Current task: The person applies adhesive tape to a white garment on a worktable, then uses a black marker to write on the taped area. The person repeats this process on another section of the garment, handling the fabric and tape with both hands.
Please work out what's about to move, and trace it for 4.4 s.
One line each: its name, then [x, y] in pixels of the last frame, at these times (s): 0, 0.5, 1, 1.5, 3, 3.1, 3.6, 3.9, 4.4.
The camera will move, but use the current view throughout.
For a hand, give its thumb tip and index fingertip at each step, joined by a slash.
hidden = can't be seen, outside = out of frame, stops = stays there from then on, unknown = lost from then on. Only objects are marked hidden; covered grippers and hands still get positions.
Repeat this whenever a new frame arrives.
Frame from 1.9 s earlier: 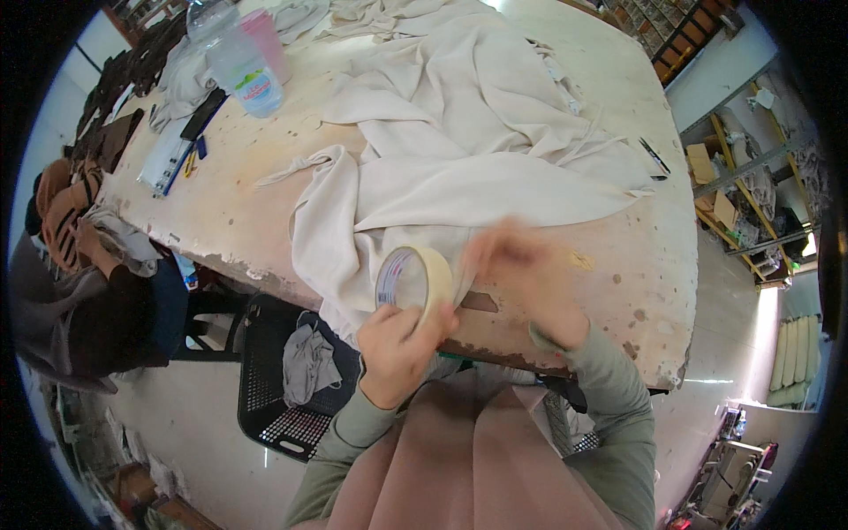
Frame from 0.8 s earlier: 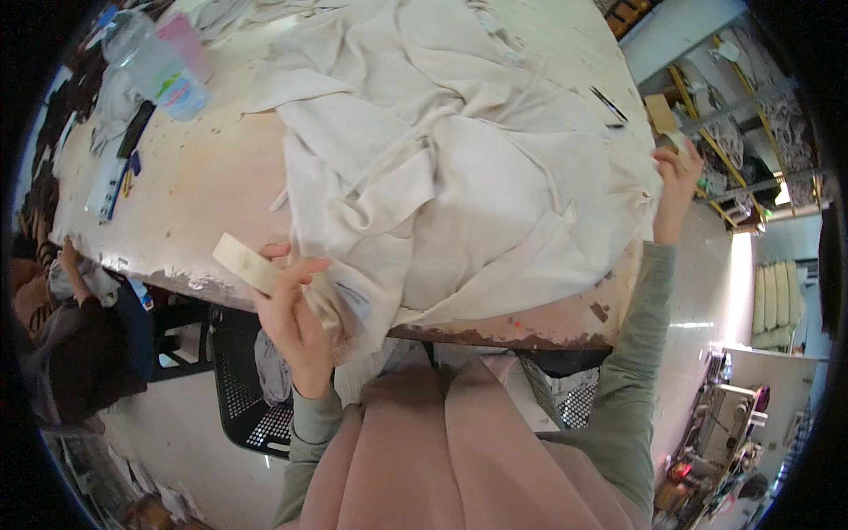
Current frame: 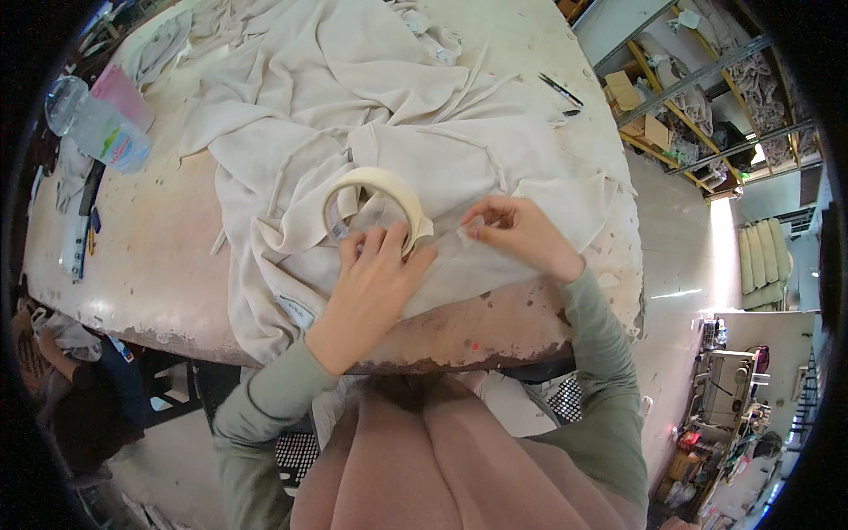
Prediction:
roll of masking tape: [374, 212] [393, 216] [394, 203] [393, 204] [352, 314] [346, 318] stops
white garment with elastic waistband: [404, 219] [421, 209] stops
black pen: [571, 113] [571, 113] [563, 117] [633, 110] [535, 218] [532, 222] [508, 223] stops
left hand: [405, 271]/[437, 241] [420, 267]/[447, 249] [420, 246]/[426, 187] [363, 205]/[389, 166] [442, 299]/[455, 252] stops
right hand: [471, 230]/[466, 225] [464, 234]/[466, 203] [560, 117]/[555, 108] [628, 120]/[613, 105] [483, 192]/[484, 201] [462, 206]/[475, 216] [446, 230]/[470, 237] stops

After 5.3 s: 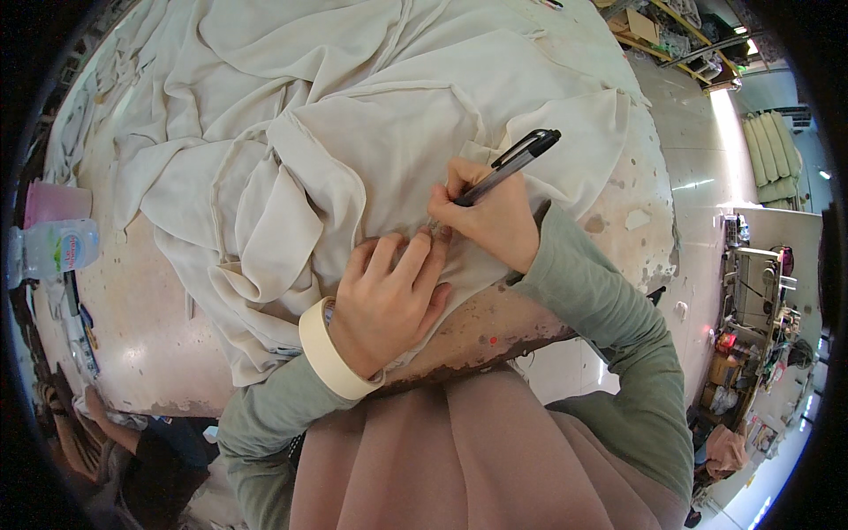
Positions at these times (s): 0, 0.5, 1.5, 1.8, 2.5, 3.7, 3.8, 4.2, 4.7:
black pen: [505, 168] [501, 163] [505, 163] [507, 160] [509, 156] [510, 154] [507, 155] [534, 142] [498, 181]
right hand: [431, 191]/[464, 199] [435, 186]/[467, 196] [432, 190]/[460, 190] [437, 182]/[465, 191] [441, 179]/[469, 187] [444, 177]/[469, 183] [443, 178]/[468, 182] [462, 152]/[491, 174] [428, 207]/[455, 207]

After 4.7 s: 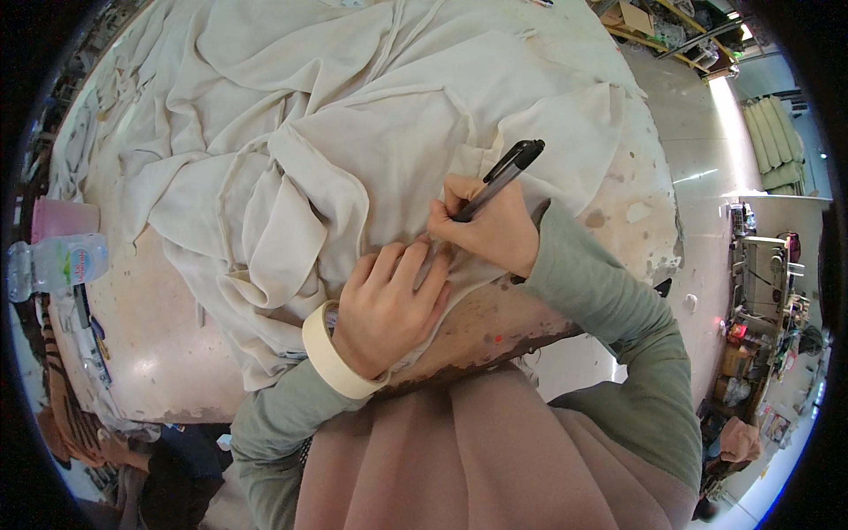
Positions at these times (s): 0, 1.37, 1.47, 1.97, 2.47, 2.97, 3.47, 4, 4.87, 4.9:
roll of masking tape: [341, 351] [340, 351] [340, 351] [340, 351] [340, 351] [340, 359] [372, 402] [303, 484] [274, 468] [273, 468]
white garment with elastic waistband: [392, 193] [392, 193] [392, 193] [392, 193] [392, 193] [392, 193] [392, 193] [392, 193] [331, 252] [329, 252]
black pen: [497, 182] [500, 175] [504, 166] [497, 167] [499, 168] [488, 285] [496, 293] [539, 199] [587, 53] [587, 53]
left hand: [439, 287]/[445, 252] [439, 284]/[447, 250] [439, 285]/[447, 248] [438, 283]/[448, 247] [441, 284]/[450, 245] [474, 343]/[494, 314] [489, 364]/[500, 309] [330, 403]/[286, 368] [245, 379]/[211, 358] [245, 381]/[212, 361]
right hand: [428, 211]/[455, 209] [435, 201]/[461, 204] [438, 197]/[466, 202] [437, 196]/[464, 201] [438, 193]/[462, 197] [403, 246]/[421, 232] [431, 216]/[415, 188] [567, 26]/[561, 1] [367, 251]/[374, 232] [346, 281]/[357, 263]

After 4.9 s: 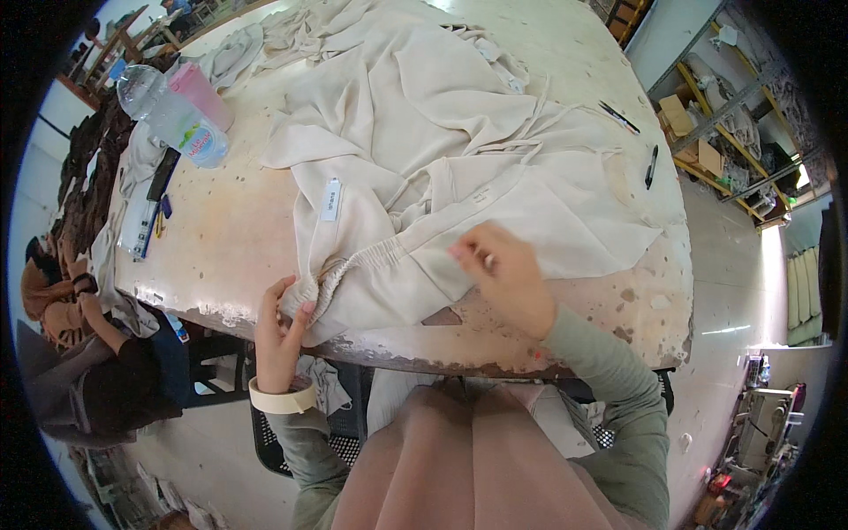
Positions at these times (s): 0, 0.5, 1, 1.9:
roll of masking tape: [282, 395] [275, 363] [346, 412] [342, 431]
white garment with elastic waistband: [450, 232] [425, 235] [427, 276] [433, 269]
left hand: [310, 306]/[288, 277] [244, 251]/[240, 236] [361, 335]/[366, 320] [380, 344]/[382, 304]
right hand: [455, 255]/[464, 250] [452, 284]/[454, 268] [435, 367]/[428, 354] [426, 340]/[422, 320]

